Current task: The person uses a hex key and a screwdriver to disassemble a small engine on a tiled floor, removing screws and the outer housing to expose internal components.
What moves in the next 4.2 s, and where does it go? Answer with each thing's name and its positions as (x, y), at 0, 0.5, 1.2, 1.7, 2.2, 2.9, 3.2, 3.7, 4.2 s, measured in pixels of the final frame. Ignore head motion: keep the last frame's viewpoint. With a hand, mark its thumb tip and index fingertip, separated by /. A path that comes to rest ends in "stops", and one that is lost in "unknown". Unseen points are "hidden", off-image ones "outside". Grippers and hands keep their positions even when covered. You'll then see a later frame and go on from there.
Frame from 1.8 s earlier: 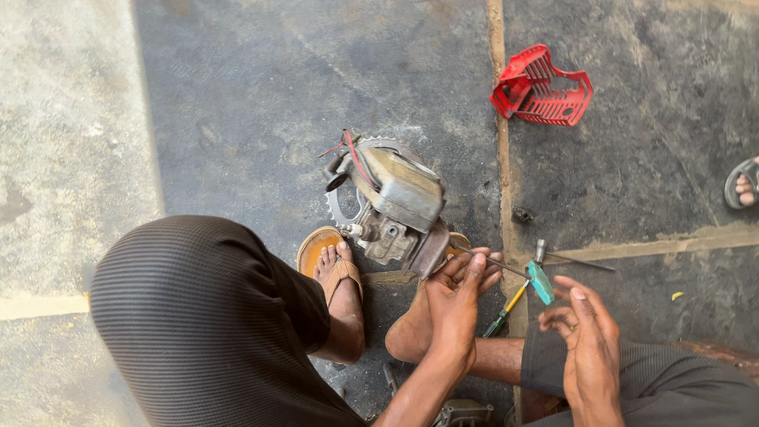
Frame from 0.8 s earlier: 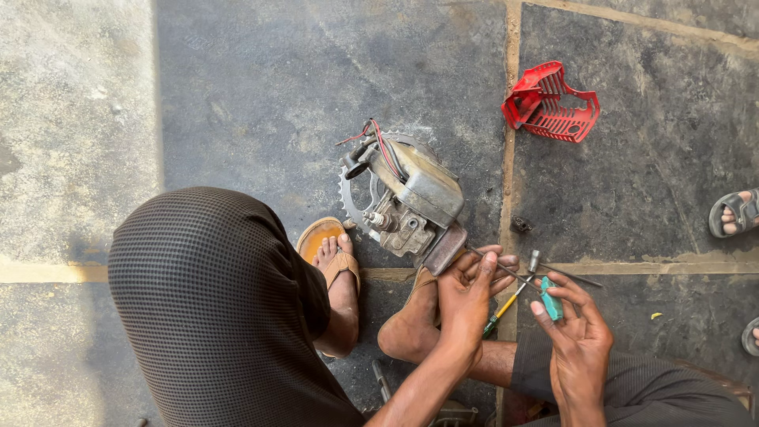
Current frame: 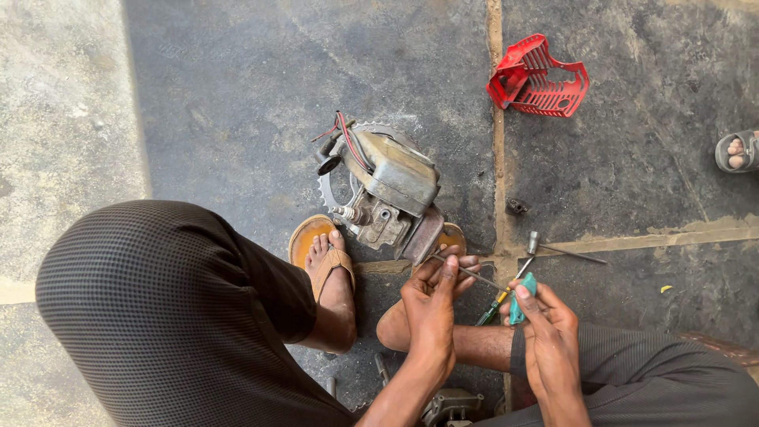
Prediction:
right hand: (522, 291)/(511, 284) (516, 287)/(498, 284) (507, 296)/(495, 298) (532, 304)/(518, 272) (510, 310)/(505, 284) (516, 327)/(507, 290) (543, 321)/(554, 284) (538, 286)/(525, 274) (480, 293)/(473, 294)

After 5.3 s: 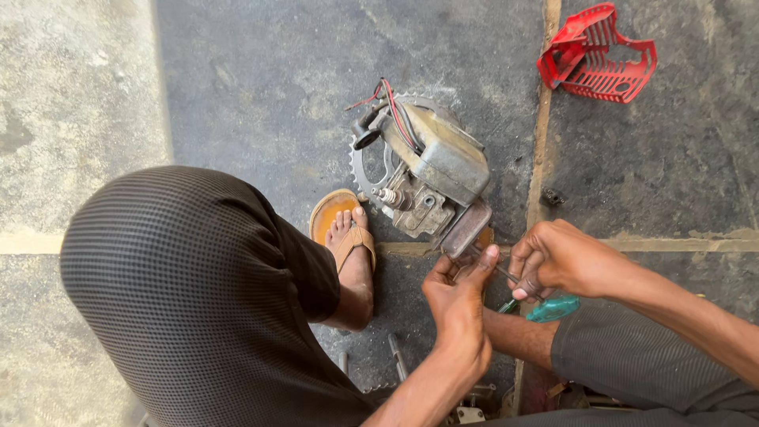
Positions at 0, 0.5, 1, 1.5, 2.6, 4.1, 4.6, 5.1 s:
left hand: (492, 252)/(478, 244) (487, 255)/(477, 250) (490, 255)/(478, 247) (483, 255)/(482, 250) (472, 259)/(473, 256) (483, 266)/(478, 264) stops
right hand: (513, 292)/(513, 282) (520, 287)/(489, 279) (504, 295)/(508, 289) (512, 290)/(502, 292) (534, 303)/(518, 308) (507, 302)/(510, 304) (501, 305)/(504, 305) (548, 328)/(527, 302)

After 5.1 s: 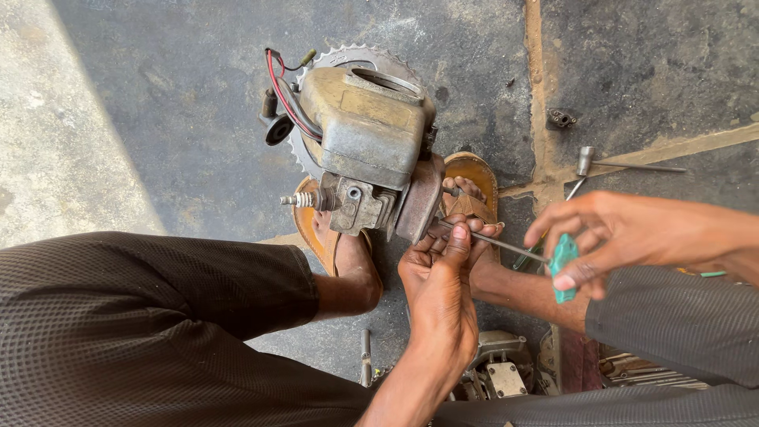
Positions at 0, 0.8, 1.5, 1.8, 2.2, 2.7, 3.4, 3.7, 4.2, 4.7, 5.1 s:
teal T-handle hex key: (549, 262) (555, 257) (543, 240) (545, 242) (549, 228) (542, 253) (541, 249) (538, 236) (539, 247) (543, 244) (544, 254)
left hand: (463, 225)/(464, 219) (468, 228)/(474, 224) (459, 221)/(462, 216) (459, 221)/(462, 216) (458, 217)/(464, 212) (456, 217)/(463, 212) (449, 216)/(461, 211) stops
right hand: (559, 282)/(538, 249) (561, 272)/(562, 251) (572, 285)/(563, 258) (580, 278)/(570, 257) (567, 290)/(540, 283) (566, 267)/(563, 233) (567, 269)/(562, 233) (591, 259)/(577, 253) (593, 246)/(576, 244) (581, 264)/(575, 257) (568, 276)/(563, 253)

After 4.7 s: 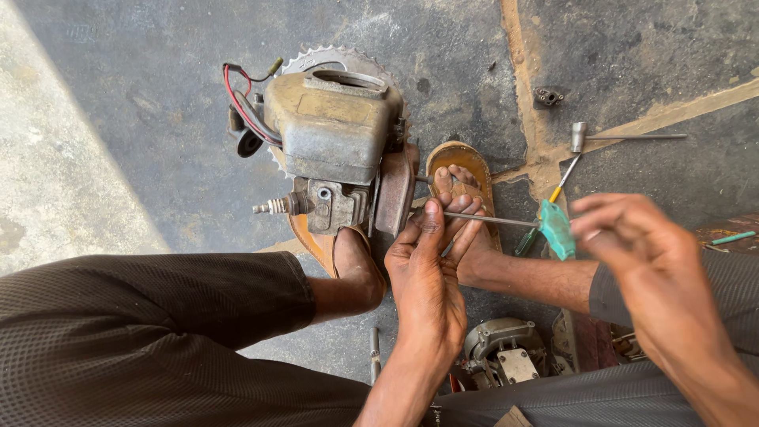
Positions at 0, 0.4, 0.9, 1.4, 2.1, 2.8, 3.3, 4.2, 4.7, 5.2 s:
teal T-handle hex key: (541, 225) (541, 235) (539, 230) (541, 230) (541, 230) (503, 158) (490, 131) (506, 98) stops
small grey metal engine: (332, 141) (332, 141) (332, 141) (332, 141) (332, 141) (332, 141) (334, 112) (358, 108) (361, 106) (364, 105)
rusty brown box muffler: (395, 192) (395, 192) (395, 192) (395, 192) (395, 192) (395, 192) (386, 169) (414, 137) stops
left hand: (432, 207)/(452, 200) (431, 208)/(450, 202) (429, 207)/(443, 199) (429, 208)/(444, 196) (431, 210)/(440, 195) (433, 203)/(452, 188) (414, 194)/(418, 193) (375, 171)/(363, 68) (399, 162)/(370, 51) (399, 160)/(372, 43)
right hand: (582, 242)/(575, 236) (568, 257)/(560, 234) (558, 257)/(553, 232) (561, 252)/(561, 202) (558, 251)/(556, 224) (541, 222)/(532, 202) (504, 134)/(501, 117) (446, 166)/(433, 168) (439, 155)/(434, 161) (439, 153)/(430, 151)

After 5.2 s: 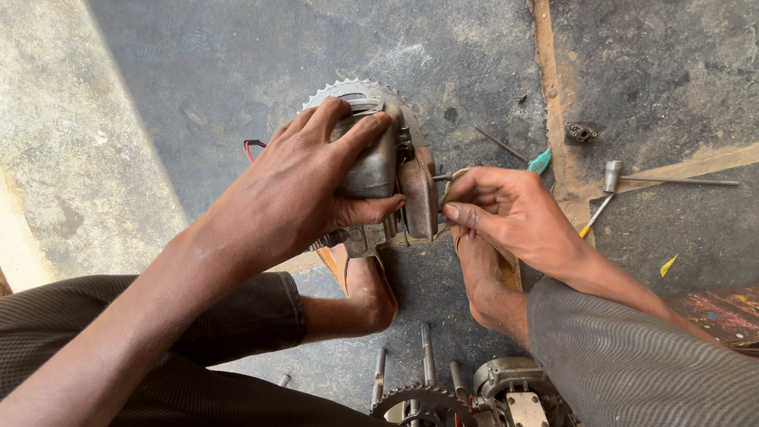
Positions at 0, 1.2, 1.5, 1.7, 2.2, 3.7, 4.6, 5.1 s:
small grey metal engine: (362, 173) (339, 186) (340, 188) (341, 187) (348, 191) (357, 188) (363, 166) (369, 152)
rusty brown box muffler: (419, 195) (419, 195) (419, 195) (419, 195) (428, 203) (469, 190) (606, 64) (595, 70)
left hand: (394, 226)/(383, 109) (399, 228)/(381, 117) (400, 230)/(380, 121) (402, 229)/(384, 118) (399, 225)/(386, 119) (400, 229)/(387, 125) (397, 253)/(381, 147) (394, 247)/(395, 136)
right hand: (448, 214)/(441, 209) (461, 186)/(456, 184) (453, 191)/(453, 186) (454, 179)/(452, 191) (452, 200)/(456, 187) (472, 221)/(454, 144) (590, 102)/(628, 48) (591, 103)/(630, 43)

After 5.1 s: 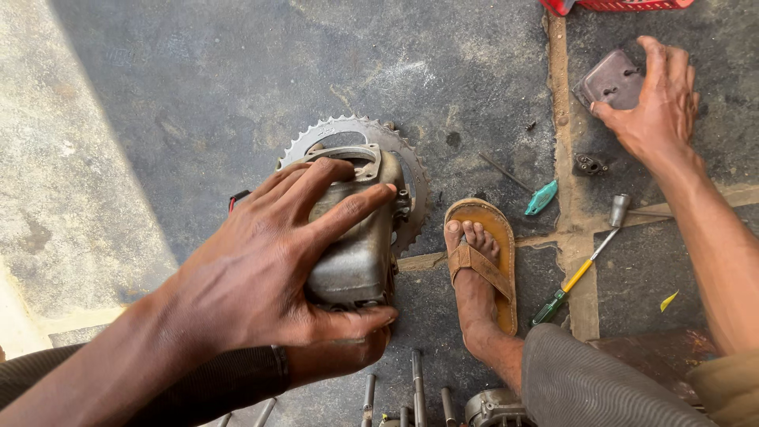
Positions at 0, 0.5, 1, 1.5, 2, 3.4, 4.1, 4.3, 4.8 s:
teal T-handle hex key: (533, 193) (533, 193) (533, 193) (542, 201) (505, 356) (403, 376) (343, 385) (348, 375) (305, 403)
small grey metal engine: (351, 232) (342, 247) (327, 251) (347, 249) (353, 230) (345, 256) (333, 257) (340, 252) (312, 251)
left hand: (382, 330)/(385, 183) (385, 298)/(375, 182) (362, 297)/(357, 180) (388, 293)/(377, 173) (393, 247)/(381, 182) (379, 240)/(385, 209) (379, 245)/(389, 179) (335, 371)/(392, 222) (364, 290)/(352, 199)
right hand: (600, 111)/(649, 47) (610, 218)/(631, 180) (572, 239)/(571, 205) (542, 219)/(544, 200) (525, 419)/(555, 371) (441, 380)/(430, 331) (387, 383)/(379, 351) (392, 352)/(383, 334) (360, 342)/(363, 355)

